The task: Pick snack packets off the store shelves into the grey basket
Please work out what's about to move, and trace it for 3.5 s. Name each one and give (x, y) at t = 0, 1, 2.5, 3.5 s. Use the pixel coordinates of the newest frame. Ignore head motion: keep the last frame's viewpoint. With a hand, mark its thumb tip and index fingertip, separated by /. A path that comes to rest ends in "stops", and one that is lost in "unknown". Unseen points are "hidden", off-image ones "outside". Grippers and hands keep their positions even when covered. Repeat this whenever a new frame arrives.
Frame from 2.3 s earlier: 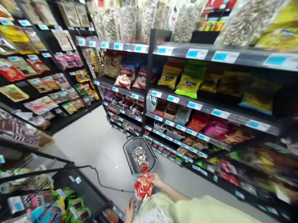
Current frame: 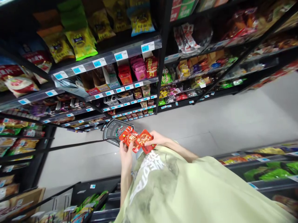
red snack packet: (129, 138) (132, 141) (137, 143) (141, 145)
red snack packet: (146, 141) (150, 125) (143, 128) (148, 137)
left hand: (131, 142)/(127, 138) (131, 143)/(124, 137) (133, 143)/(130, 140) (138, 143)/(139, 142)
right hand: (146, 146)/(144, 143) (152, 123)/(151, 123) (147, 128)/(147, 123) (142, 134)/(142, 130)

